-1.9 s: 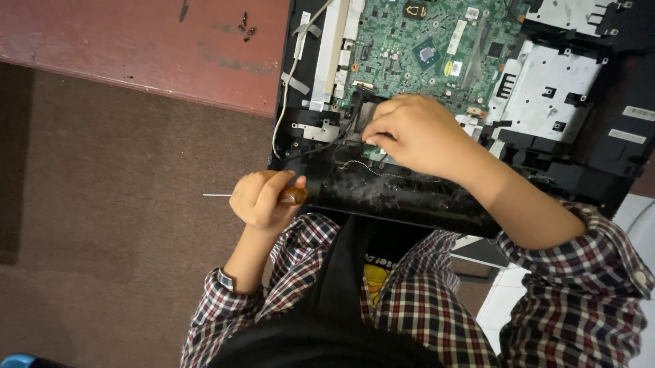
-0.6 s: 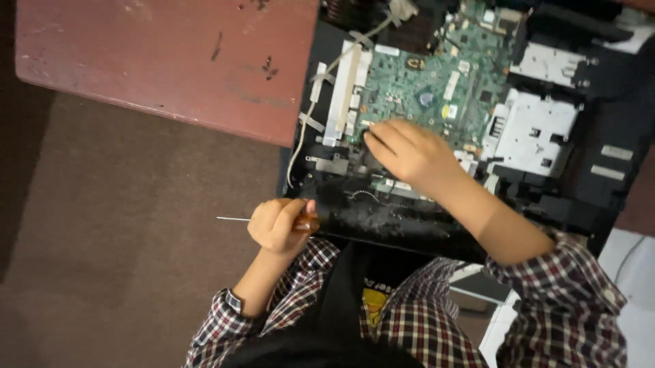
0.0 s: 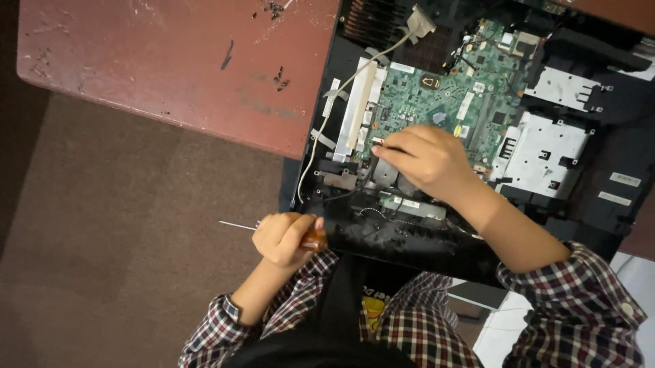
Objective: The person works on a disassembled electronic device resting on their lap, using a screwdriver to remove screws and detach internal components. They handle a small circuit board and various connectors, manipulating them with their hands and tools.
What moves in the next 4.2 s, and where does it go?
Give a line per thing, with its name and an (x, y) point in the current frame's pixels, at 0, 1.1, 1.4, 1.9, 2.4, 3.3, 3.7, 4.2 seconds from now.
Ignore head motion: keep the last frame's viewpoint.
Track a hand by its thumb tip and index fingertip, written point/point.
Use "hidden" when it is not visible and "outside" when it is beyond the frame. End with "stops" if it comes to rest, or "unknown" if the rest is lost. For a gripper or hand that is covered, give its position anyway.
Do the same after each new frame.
large orange-handled screwdriver: (297, 236) (297, 238) (297, 234) (299, 238) (295, 239) (273, 194) (286, 194) (276, 190)
black cable with connector: (369, 174) (369, 174) (370, 173) (363, 173) (367, 175) (374, 185) (378, 189) (378, 189)
left hand: (320, 218)/(316, 220) (319, 216)/(316, 218) (317, 216)/(314, 218) (316, 214)/(312, 218) (310, 217)/(308, 220) (287, 182)/(280, 180) (306, 173)/(292, 203) (291, 181)/(283, 172)
right hand: (384, 153)/(384, 152) (381, 152)/(378, 150) (380, 148)/(385, 135) (382, 143)/(381, 138) (384, 151)/(381, 143) (623, 289)/(618, 280) outside outside

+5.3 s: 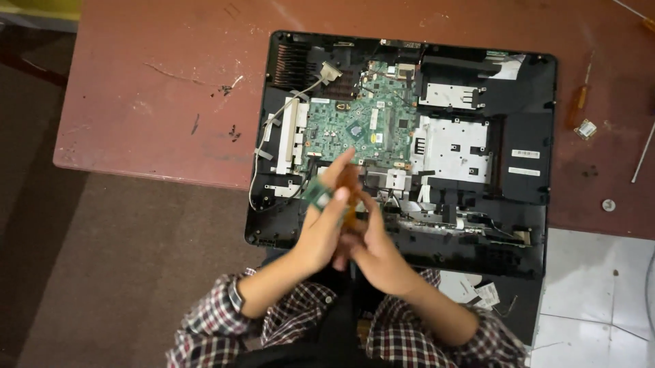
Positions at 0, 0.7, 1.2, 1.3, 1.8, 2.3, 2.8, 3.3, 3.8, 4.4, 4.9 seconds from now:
large orange-handled screwdriver: (350, 210) (401, 115) (405, 115) (404, 116) (402, 116) (400, 118) (399, 114) (577, 80) (639, 212) (638, 224) (596, 183)
green RAM module: (318, 194) (363, 117) (378, 129) (377, 130) (378, 133) (376, 136) (376, 134) stops
silver coin cell battery: (608, 204) (608, 204) (608, 204) (608, 204) (608, 204) (608, 204) (608, 204) (608, 204) (608, 204) (609, 205) (547, 186)
left hand: (336, 183)/(354, 152) (360, 110)/(361, 99) (370, 121)/(376, 108) (370, 121)/(377, 107) (373, 125)/(369, 110) (376, 127)/(365, 101) (378, 126)/(362, 78) (307, 147)/(289, 110) (282, 164)/(265, 139) (261, 159)/(230, 140) (286, 170)/(266, 138)
right hand: (345, 232)/(353, 190) (386, 139)/(394, 140) (396, 139)/(398, 143) (395, 139)/(397, 142) (394, 134)/(395, 136) (392, 135)/(395, 138) (389, 131)/(394, 140) (555, 109)/(535, 101) (596, 213)/(627, 206) (599, 208)/(618, 204) (538, 192)/(557, 179)

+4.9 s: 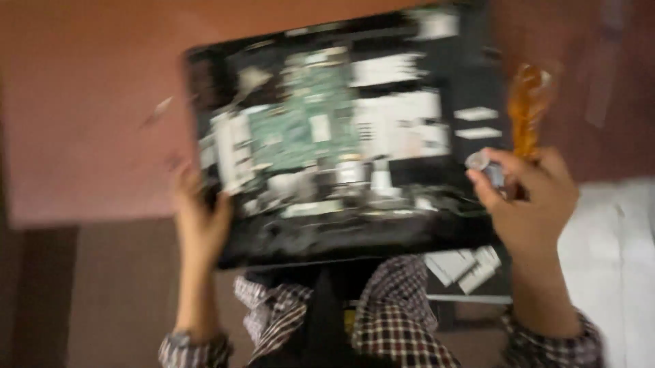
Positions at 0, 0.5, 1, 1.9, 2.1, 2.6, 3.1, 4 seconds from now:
large orange-handled screwdriver: (526, 148) (276, 100) (267, 91) (255, 74) (256, 87) (568, 77) (587, 58) (350, 89)
silver coin cell battery: (477, 162) (268, 118) (270, 117) hidden hidden (266, 120) stops
small white-labelled Wi-Fi card: (526, 78) (526, 78) (526, 78) (526, 78) (526, 78) (526, 78) (544, 77) (307, 66)
left hand: (223, 196)/(191, 171) (215, 203)/(171, 173) (215, 200)/(172, 170) (215, 203)/(165, 174) (217, 202)/(172, 173) (213, 201)/(171, 174) (191, 195)/(159, 174) (305, 73)/(301, 58)
right hand: (473, 167)/(487, 151) (275, 123)/(269, 113) (277, 122)/(281, 114) (278, 87)/(276, 96) (275, 105)/(272, 101) (523, 98)/(529, 83) (522, 87)/(553, 71) (339, 112)/(344, 107)

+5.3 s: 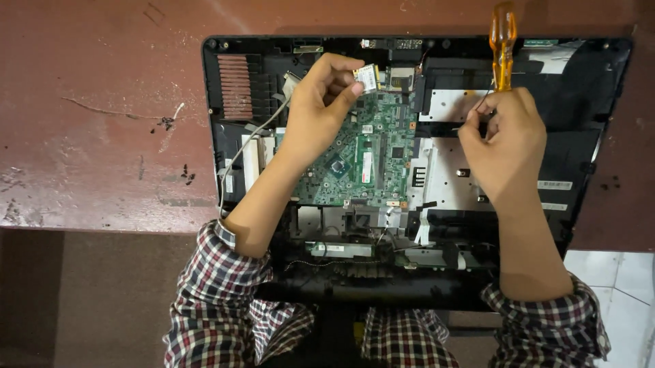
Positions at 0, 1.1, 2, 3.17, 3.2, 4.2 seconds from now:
large orange-handled screwdriver: (503, 84) (503, 86) (502, 86) (516, 79) (516, 79) (512, 74)
small white-labelled Wi-Fi card: (366, 78) (335, 51) (365, 75) hidden hidden hidden
thin black antenna wire: (481, 100) (481, 101) (481, 102) (494, 95) (495, 96) (488, 92)
left hand: (359, 83)/(361, 70) (332, 67)/(327, 46) (355, 88)/(356, 69) (361, 156)/(338, 151) (363, 154)/(338, 149) (317, 132)/(292, 124)
right hand: (477, 116)/(484, 118) (477, 116)/(481, 118) (476, 117)/(481, 120) (492, 109)/(492, 111) (492, 108)/(492, 111) (486, 102)/(488, 109)

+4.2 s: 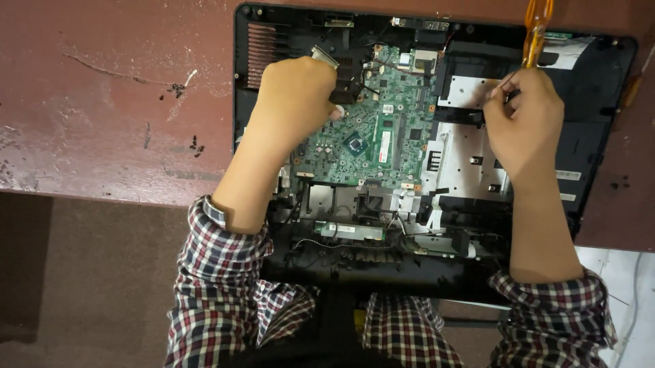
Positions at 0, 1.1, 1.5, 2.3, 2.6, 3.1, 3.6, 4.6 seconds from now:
large orange-handled screwdriver: (529, 64) (527, 67) (526, 66) (523, 68) (524, 70) (521, 72) stops
small white-labelled Wi-Fi card: hidden (329, 102) (335, 102) (382, 76) (412, 76) (410, 95) (409, 101) (410, 105)
left hand: (334, 113)/(312, 101) (337, 116)/(324, 98) (332, 112)/(327, 97) (377, 76)/(409, 63) (402, 82)/(423, 54) (404, 121)/(422, 79) (398, 109)/(415, 87) (407, 114)/(412, 103)
right hand: (501, 92)/(504, 98) (501, 94)/(504, 101) (498, 93)/(502, 98) (497, 96)/(499, 101) (495, 98)/(497, 103) (490, 101)/(494, 101) stops

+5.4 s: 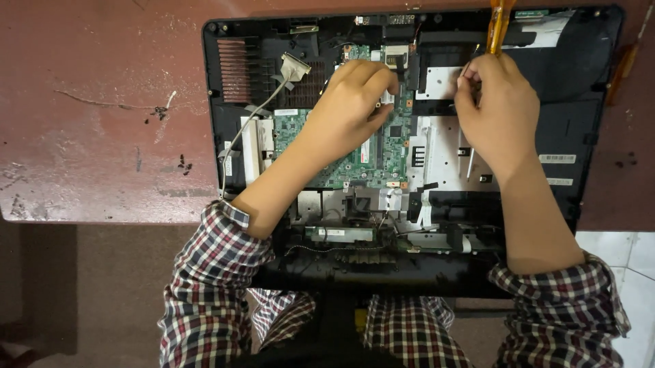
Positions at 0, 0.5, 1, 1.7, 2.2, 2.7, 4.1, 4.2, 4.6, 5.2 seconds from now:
large orange-handled screwdriver: (493, 51) (568, 40) outside outside outside outside (598, 287) (587, 267) (625, 235) (547, 68)
tiny black screw: hidden hidden hidden outside outside (460, 171) (397, 175) (400, 172) (462, 155) (387, 89)
left hand: (385, 105)/(390, 94) (362, 105)/(381, 102) (383, 99)/(389, 94) (389, 101)/(387, 106) (388, 104)/(388, 100) (431, 205)/(431, 180) (387, 193)/(390, 166) (387, 191)/(388, 159) (388, 179)/(387, 138) (410, 185)/(396, 114)
right hand: (465, 81)/(469, 81) (579, 53)/(601, 46) unknown

